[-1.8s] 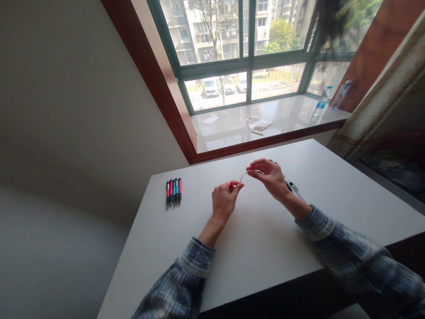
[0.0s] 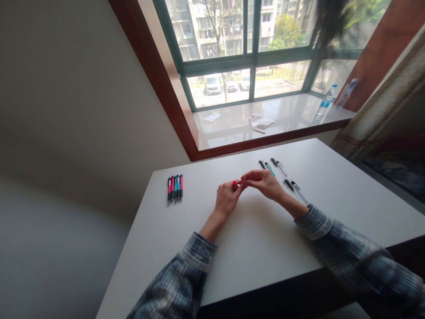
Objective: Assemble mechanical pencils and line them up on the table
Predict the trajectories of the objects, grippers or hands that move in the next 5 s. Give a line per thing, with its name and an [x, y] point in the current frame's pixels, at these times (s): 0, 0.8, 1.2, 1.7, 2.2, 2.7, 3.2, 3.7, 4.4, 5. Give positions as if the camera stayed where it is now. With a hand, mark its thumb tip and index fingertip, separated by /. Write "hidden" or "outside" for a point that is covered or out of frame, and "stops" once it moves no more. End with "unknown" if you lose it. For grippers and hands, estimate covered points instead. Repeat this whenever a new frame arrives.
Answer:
pink pencil barrel: [235, 185] [242, 186] [244, 187] [245, 186] [245, 185] [242, 184] [240, 184] [240, 183] [244, 187] [246, 198]
thin white refill tube: [240, 183] [250, 174] [248, 178] [247, 179] [246, 180] [244, 171] [242, 172] [242, 172] [240, 168] [232, 182]
left hand: [247, 183]/[245, 187] [249, 185]/[249, 189] [253, 187]/[256, 190] [253, 186]/[260, 192] [252, 185]/[258, 191] [249, 184]/[253, 190] [248, 183]/[251, 182] [248, 183]/[250, 181] [220, 168]/[224, 164] [211, 163]/[220, 158]
right hand: [243, 183]/[241, 180] [256, 164]/[254, 159] [252, 168]/[249, 163] [248, 175]/[246, 170] [247, 175]/[245, 170] [245, 178]/[242, 175] [243, 181]/[239, 180] [243, 183]/[240, 182] [242, 180]/[241, 179] [238, 189]/[236, 188]

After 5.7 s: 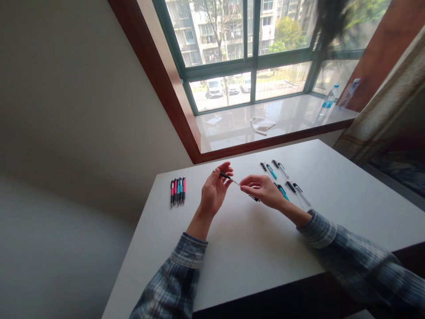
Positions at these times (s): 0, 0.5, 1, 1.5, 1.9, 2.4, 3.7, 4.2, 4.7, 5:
pink pencil barrel: [252, 196] [249, 191] [246, 187] [243, 182] [243, 182] [245, 183] [242, 178] [242, 179] [240, 179] [243, 181]
black grip section: [225, 175] [225, 175] [228, 175] [235, 180] [233, 176] [236, 176] [227, 175] stops
left hand: [218, 168]/[228, 164] [220, 168]/[228, 164] [224, 169]/[229, 165] [233, 174]/[237, 169] [235, 177]/[235, 169] [239, 179]/[240, 173] [230, 175]/[231, 173] stops
right hand: [241, 188]/[240, 188] [243, 185]/[242, 183] [244, 183]/[242, 181] [243, 185]/[240, 179] [244, 185]/[242, 179] [247, 179]/[245, 179] [246, 181]/[245, 184] [246, 181]/[246, 184] stops

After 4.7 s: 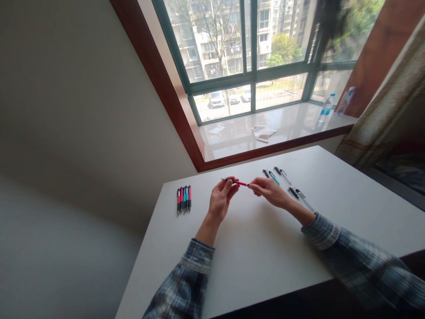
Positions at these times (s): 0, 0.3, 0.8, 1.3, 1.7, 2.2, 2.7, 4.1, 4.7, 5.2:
pink pencil barrel: [244, 184] [246, 187] [243, 184] [244, 186] [243, 187] [244, 187] [246, 192] [248, 186] [248, 188] [193, 187]
black grip section: [230, 180] [232, 181] [229, 180] [230, 181] [230, 181] [230, 181] [230, 181] [256, 181] [240, 195] hidden
left hand: [233, 181]/[234, 179] [233, 181]/[234, 179] [231, 180]/[232, 178] [232, 180]/[234, 178] [232, 180]/[233, 178] [232, 180]/[233, 179] [231, 181]/[232, 180] [245, 190]/[246, 184] [245, 194]/[247, 193] [193, 192]/[197, 185]
right hand: [251, 185]/[250, 191] [251, 184]/[249, 192] [248, 187]/[248, 190] [249, 185]/[252, 198] [249, 186]/[250, 196] [249, 187]/[253, 197] [249, 187]/[253, 203] [259, 173]/[254, 179] [261, 172]/[255, 177] [258, 174]/[253, 179]

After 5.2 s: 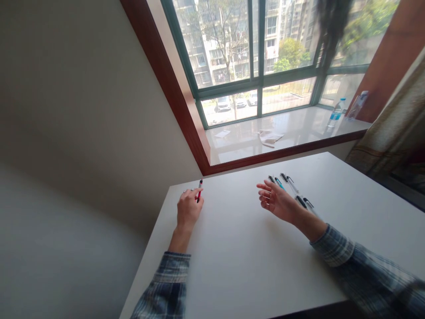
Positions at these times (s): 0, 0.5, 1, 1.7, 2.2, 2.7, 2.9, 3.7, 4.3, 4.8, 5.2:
black grip section: [272, 179] [272, 179] [272, 179] [272, 179] [271, 178] [271, 177] [276, 164] [282, 160] [272, 168] [249, 195] [249, 199]
small silver cone tip: hidden hidden hidden hidden hidden [267, 176] [267, 176] [269, 176] [249, 181] [235, 198] [240, 201]
left hand: [199, 196]/[203, 190] [199, 199]/[201, 197] [199, 199]/[199, 197] [205, 197]/[207, 194] [219, 198]/[222, 196] [220, 199]/[223, 196] [227, 196]/[229, 194] [270, 173]/[269, 172] [249, 182]/[246, 182] [236, 200]/[233, 198] [240, 203]/[238, 201]
right hand: [265, 181]/[260, 186] [264, 183]/[260, 187] [266, 178]/[263, 183] [273, 179]/[270, 173] [273, 185]/[264, 171] [274, 183]/[265, 170] [276, 171]/[272, 161] [281, 164]/[282, 158] [272, 173]/[267, 165] [252, 199]/[248, 192] [252, 203]/[246, 197]

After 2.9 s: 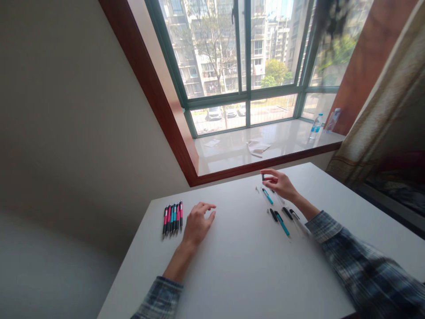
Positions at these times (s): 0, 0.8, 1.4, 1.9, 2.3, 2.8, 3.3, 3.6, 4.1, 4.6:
black grip section: [263, 177] [269, 172] [259, 181] [236, 211] [236, 216] stops
small silver cone tip: [256, 189] [258, 188] [237, 195] [222, 215] [227, 218] stops
left hand: [214, 211]/[217, 209] [259, 185]/[258, 185] [237, 197]/[234, 196] [223, 217]/[220, 214] [227, 220]/[225, 218] stops
right hand: [264, 184]/[260, 173] [268, 177]/[269, 170] [260, 186]/[255, 178] [240, 215]/[235, 207] [239, 220]/[234, 213] [240, 220]/[234, 216] stops

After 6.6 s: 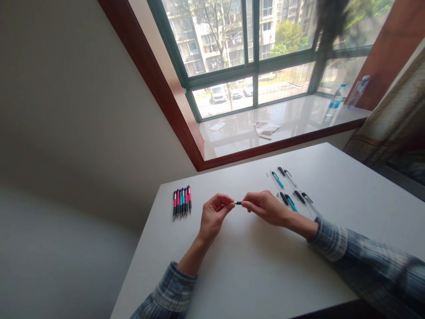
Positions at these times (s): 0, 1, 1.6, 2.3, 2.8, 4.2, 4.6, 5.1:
black grip section: [239, 203] [229, 206] [224, 200] hidden hidden hidden hidden hidden
small silver cone tip: [234, 203] [223, 199] hidden hidden hidden hidden hidden hidden
teal pencil barrel: [278, 180] hidden [269, 169] [232, 198] [230, 203] [235, 211] stops
tiny metal spring: [267, 175] [267, 175] [267, 175] [267, 175] hidden [242, 187] [244, 193] [240, 197]
left hand: [236, 204]/[231, 203] [226, 201]/[226, 201] [230, 203]/[230, 199] [233, 203]/[237, 198] [227, 198]/[231, 197] [236, 202]/[241, 202] [237, 203]/[243, 202] [239, 204]/[244, 202]
right hand: [243, 204]/[246, 210] [265, 178]/[264, 177] [270, 176]/[269, 172] [238, 202]/[242, 199] [257, 172]/[256, 171] [246, 185]/[243, 187] [244, 191]/[245, 192] [241, 198]/[241, 196]

